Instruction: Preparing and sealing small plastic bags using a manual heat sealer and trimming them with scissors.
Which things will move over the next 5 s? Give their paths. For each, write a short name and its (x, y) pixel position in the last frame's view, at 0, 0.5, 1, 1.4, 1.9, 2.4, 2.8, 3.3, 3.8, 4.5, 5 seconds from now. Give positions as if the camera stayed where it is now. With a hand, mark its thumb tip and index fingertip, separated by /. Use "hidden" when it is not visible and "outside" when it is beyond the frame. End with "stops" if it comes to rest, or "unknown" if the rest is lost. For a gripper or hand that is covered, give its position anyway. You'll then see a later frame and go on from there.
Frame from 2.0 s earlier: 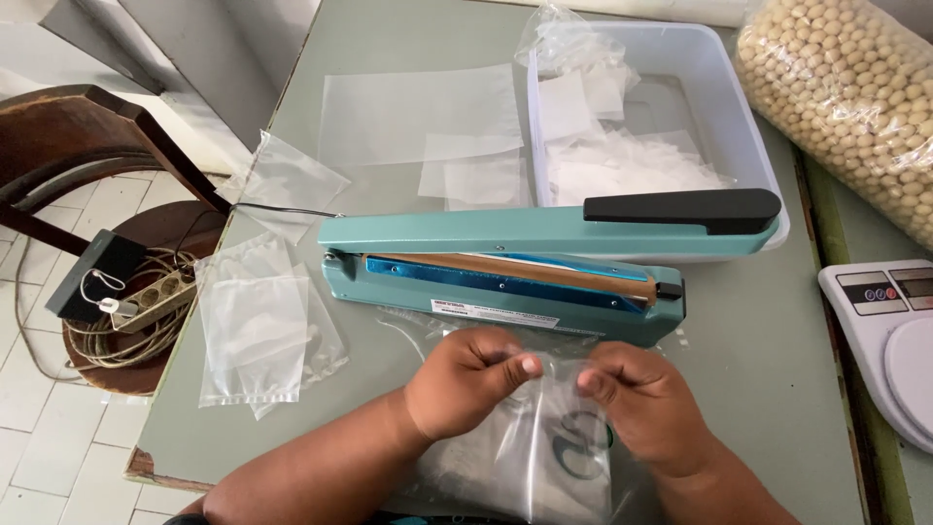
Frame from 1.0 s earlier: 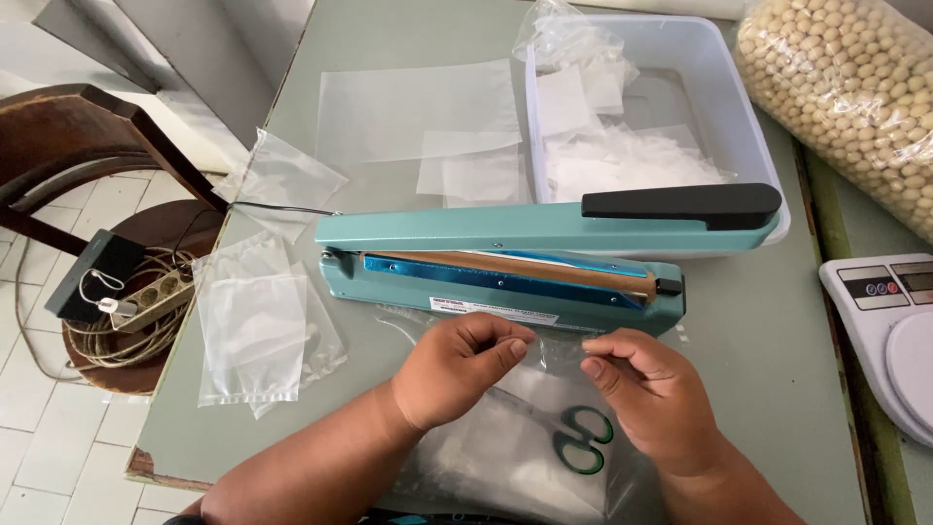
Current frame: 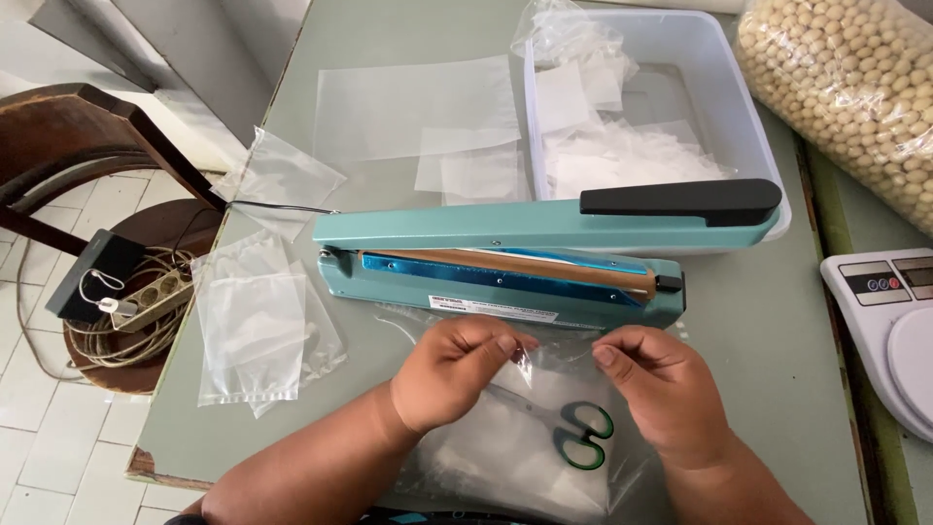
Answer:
small clear plastic bag: (554, 362) (543, 349) (534, 306) (535, 321) (525, 328) (535, 331) (550, 315) (547, 321) stops
teal heat sealer with black handle: (516, 260) (516, 260) (516, 260) (516, 260) (516, 260) (516, 260) (516, 260) (516, 260) (516, 260) (516, 239) (507, 261)
left hand: (510, 338)/(521, 361) (486, 309)/(517, 326) (447, 272)/(483, 269) (467, 283)/(474, 326) (457, 289)/(481, 289) (472, 283)/(486, 297) (505, 314)/(533, 329) (502, 316)/(532, 330) stops
right hand: (601, 352)/(595, 348) (596, 347)/(583, 344) (580, 356)/(570, 350) (587, 353)/(569, 358) (570, 370)/(570, 391) (579, 351)/(574, 368) (615, 312)/(596, 340) (628, 352)/(620, 296) (569, 292)/(542, 260) (708, 288)/(722, 215) (631, 282)/(645, 232)

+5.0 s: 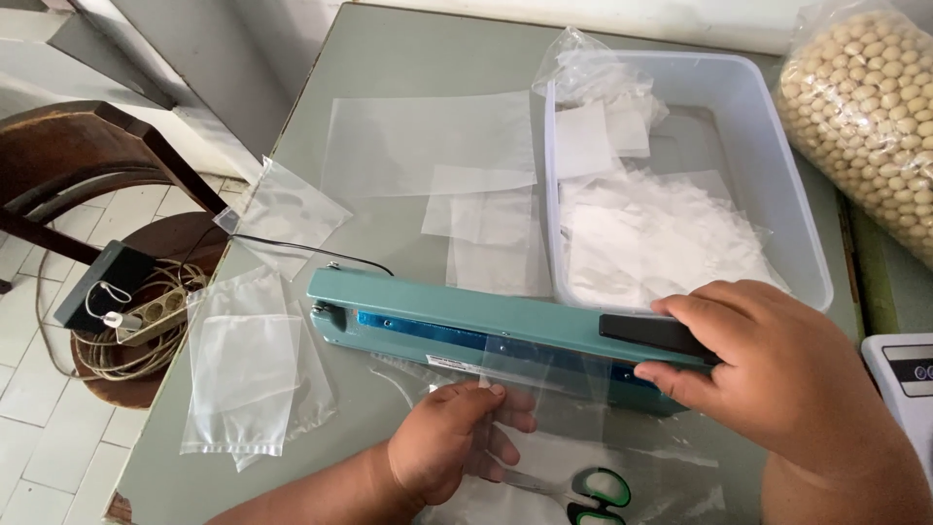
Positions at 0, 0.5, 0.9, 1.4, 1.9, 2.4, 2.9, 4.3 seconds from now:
right hand: (647, 371)/(665, 314) (637, 371)/(651, 318) (639, 376)/(652, 326) (640, 377)/(657, 332) (637, 376)/(655, 334) (636, 375)/(653, 335) (635, 376)/(652, 335) (667, 361)/(683, 315)

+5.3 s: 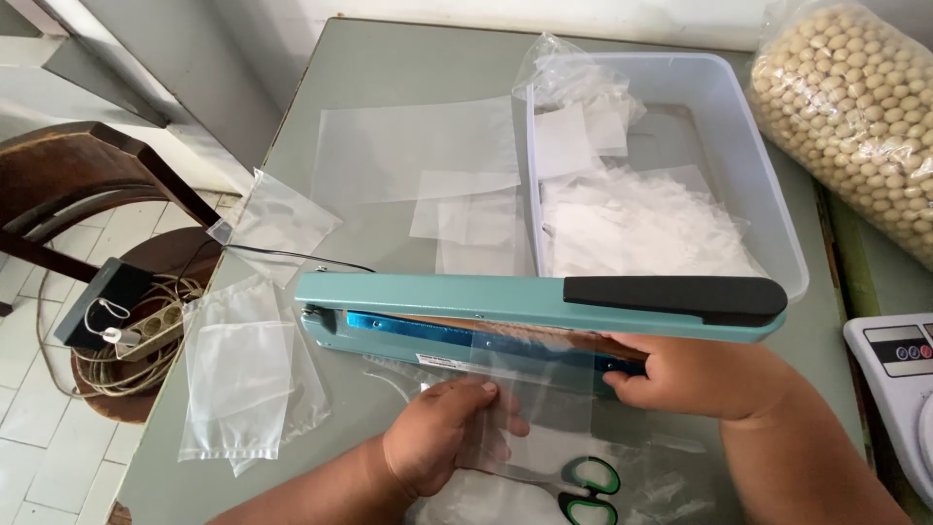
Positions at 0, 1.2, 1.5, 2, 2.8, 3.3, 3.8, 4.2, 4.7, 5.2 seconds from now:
small clear plastic bag: (531, 401) (532, 409) (537, 406) (543, 409) (545, 410) (549, 443) (557, 444) (572, 459) (738, 459) (744, 492)
green and black handled scissors: (558, 484) (558, 484) (558, 484) (558, 484) (558, 484) (558, 484) (558, 484) (558, 484) (554, 468) (547, 428)
left hand: (488, 383)/(515, 408) (488, 398)/(523, 400) (488, 403)/(526, 395) (495, 406)/(528, 404) (499, 419)/(534, 422) (495, 394)/(501, 399) (501, 402)/(494, 420) (509, 421)/(505, 431) (530, 471)/(527, 405) (522, 437)/(505, 419)
right hand: (612, 380)/(579, 320) (599, 340)/(638, 361) (604, 348)/(597, 335) (595, 345)/(587, 337) (602, 347)/(593, 331) (588, 377)/(591, 361) (621, 378)/(580, 354) (600, 430)/(617, 435) (811, 438)/(805, 395) (808, 477)/(820, 440)

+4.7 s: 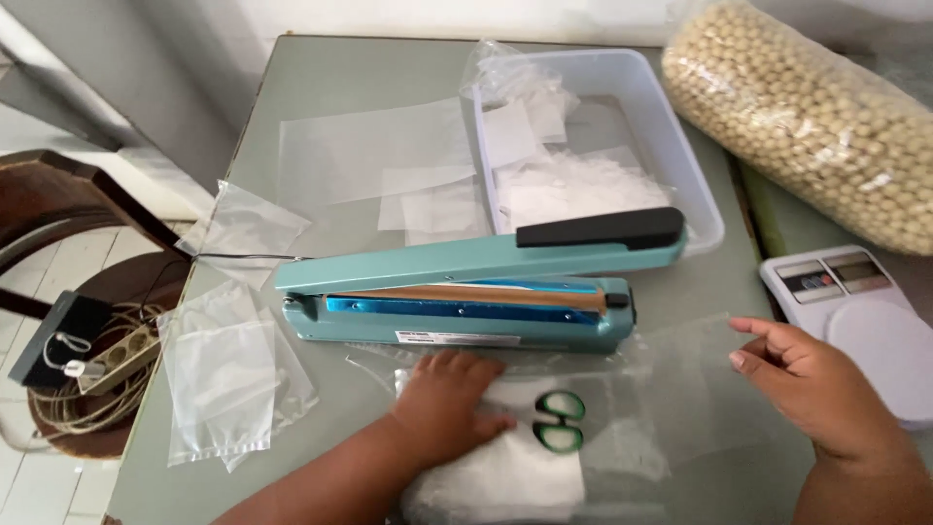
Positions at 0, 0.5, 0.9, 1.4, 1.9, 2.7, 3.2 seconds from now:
small clear plastic bag: (685, 386) (696, 418) (685, 431) hidden hidden hidden hidden
green and black handled scissors: (531, 417) (520, 381) (516, 372) stops
clear plastic bag: hidden hidden hidden hidden (564, 195) (564, 182) (564, 120)
left hand: (510, 424)/(502, 368) (499, 393)/(483, 382) (491, 386)/(486, 364) (503, 407)/(492, 379) (508, 408)/(498, 377) stops
right hand: (737, 355)/(731, 323) (743, 393)/(751, 364) (682, 443)/(696, 387) (674, 293)/(681, 262) (568, 137)/(592, 140) (564, 152)/(567, 154) (629, 81)/(619, 80)

